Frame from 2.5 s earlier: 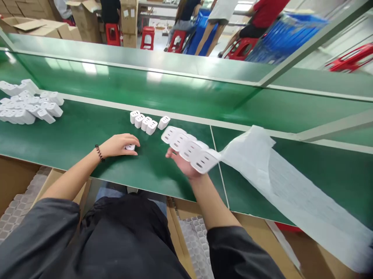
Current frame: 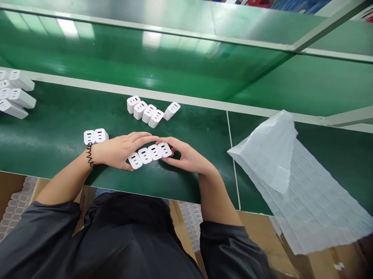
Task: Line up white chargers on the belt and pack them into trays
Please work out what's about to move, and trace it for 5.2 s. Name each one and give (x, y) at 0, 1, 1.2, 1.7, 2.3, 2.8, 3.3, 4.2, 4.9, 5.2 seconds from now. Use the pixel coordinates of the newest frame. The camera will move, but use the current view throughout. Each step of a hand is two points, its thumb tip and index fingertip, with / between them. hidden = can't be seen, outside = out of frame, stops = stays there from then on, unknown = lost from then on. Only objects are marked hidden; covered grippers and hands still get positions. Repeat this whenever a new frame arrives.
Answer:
white charger: (135, 160) (130, 155) (130, 155) (130, 155) (130, 155) (132, 151) (134, 150) (139, 145) stops
white charger: (145, 156) (143, 152) (143, 152) (144, 144) (147, 134) stops
left hand: (134, 167)/(158, 138) (127, 166)/(148, 134) (126, 167)/(148, 135) (126, 167)/(148, 131) (128, 165)/(148, 129) (128, 158)/(147, 128) (129, 156)/(147, 130) (133, 152)/(141, 140) stops
right hand: (164, 158)/(155, 141) (157, 164)/(153, 144) (153, 165)/(151, 143) (149, 164)/(146, 143) (150, 163)/(149, 141) (152, 161)/(153, 146) stops

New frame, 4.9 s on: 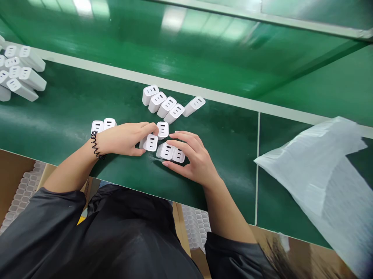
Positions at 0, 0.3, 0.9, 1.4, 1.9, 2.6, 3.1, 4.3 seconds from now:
white charger: (150, 143) (149, 144) (150, 144) (151, 146) (154, 150) (159, 159) (157, 156) (146, 140)
left hand: (142, 149)/(153, 137) (141, 148)/(153, 138) (143, 150)/(152, 140) (144, 153)/(152, 141) (146, 157)/(156, 145) (152, 163)/(165, 153) (149, 158)/(162, 149) (147, 152)/(154, 129)
right hand: (163, 160)/(166, 144) (163, 160)/(167, 144) (163, 161)/(166, 144) (164, 161)/(166, 144) (162, 166)/(161, 153) (165, 167)/(160, 163) (166, 168)/(162, 157) (190, 136)/(188, 119)

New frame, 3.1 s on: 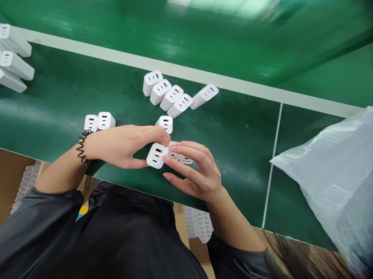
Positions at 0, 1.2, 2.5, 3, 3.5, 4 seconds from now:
white charger: (157, 156) (145, 137) (154, 137) (158, 136) (155, 133) (145, 132)
white charger: (181, 105) (181, 105) (188, 133) (181, 137) (201, 112) (187, 107)
left hand: (147, 159)/(163, 149) (147, 150)/(154, 124) (163, 150)/(166, 128) (165, 145)/(169, 127) (163, 145)/(165, 124) (148, 140)/(152, 126)
right hand: (167, 170)/(163, 159) (197, 132)/(195, 113) (176, 141)/(199, 120) (171, 143)/(193, 122) (184, 126)/(203, 97) (184, 116)/(187, 99)

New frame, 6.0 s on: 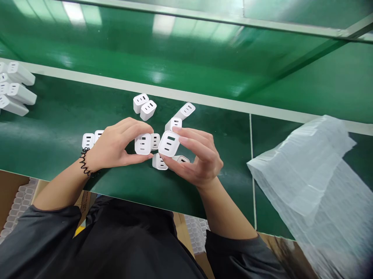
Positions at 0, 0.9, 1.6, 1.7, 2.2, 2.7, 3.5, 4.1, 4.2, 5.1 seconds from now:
white charger: (143, 143) (142, 144) (141, 151) (136, 153) (129, 163) (131, 166) stops
white charger: (169, 144) (175, 136) (166, 153) (158, 167) (141, 163) (145, 168) (142, 171) stops
left hand: (152, 154)/(152, 136) (151, 154)/(151, 134) (150, 162)/(151, 143) (145, 166)/(145, 147) (126, 176)/(139, 155) (126, 174)/(146, 151) (128, 177)/(144, 157) (126, 177)/(145, 155) stops
right hand: (164, 152)/(177, 140) (172, 149)/(166, 149) (160, 162)/(172, 160) (154, 176)/(164, 167) (139, 170)/(143, 162) (142, 174)/(144, 163) (141, 180)/(138, 166) (166, 147)/(158, 144) (168, 146)/(158, 142) (173, 146)/(156, 140)

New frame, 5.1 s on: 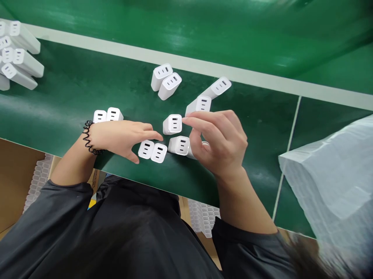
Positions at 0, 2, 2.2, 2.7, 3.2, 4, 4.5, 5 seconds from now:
white charger: (180, 145) (180, 145) (180, 145) (182, 144) (185, 145) (186, 142) (187, 143) (193, 179)
white charger: (203, 147) (203, 147) (203, 147) (194, 148) (200, 149) (201, 148) (204, 146) (217, 188)

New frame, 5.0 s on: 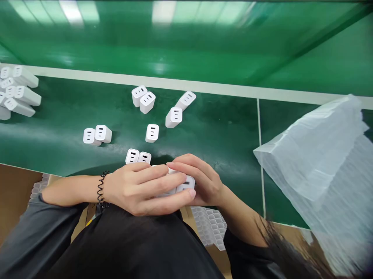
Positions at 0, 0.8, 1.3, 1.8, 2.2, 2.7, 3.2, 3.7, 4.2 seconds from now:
white charger: (132, 157) (132, 157) (132, 157) (132, 157) (132, 157) (132, 157) (148, 133) (148, 145) (141, 138)
white charger: (152, 133) (152, 133) (156, 127) (160, 120) (161, 109) (162, 96) stops
white charger: (170, 180) (112, 133) (98, 134) (101, 136) (101, 136) (101, 136) (101, 136) (101, 136) hidden
white charger: (186, 184) (121, 132) (109, 134) (103, 140) (103, 140) (103, 140) (103, 140) hidden hidden
white charger: (174, 117) (174, 117) (173, 115) (173, 115) (174, 102) stops
white charger: (145, 159) (145, 159) (145, 159) (145, 159) (145, 159) (145, 159) (158, 141) (160, 150) (159, 142)
left hand: (173, 203)/(182, 197) (122, 138)/(124, 123) (112, 144)/(115, 124) (95, 104)/(104, 94) (103, 129)/(119, 127) (103, 138)/(120, 131) (126, 139)/(130, 118) (142, 151)/(153, 133) (143, 148)/(146, 130)
right hand: (171, 196)/(171, 165) (158, 145)/(159, 120) (162, 133)/(154, 121) (158, 132)/(153, 116) (136, 112)/(130, 96) (129, 158)/(121, 135) (149, 141)/(145, 122) (144, 152)/(151, 126) (153, 153)/(149, 131)

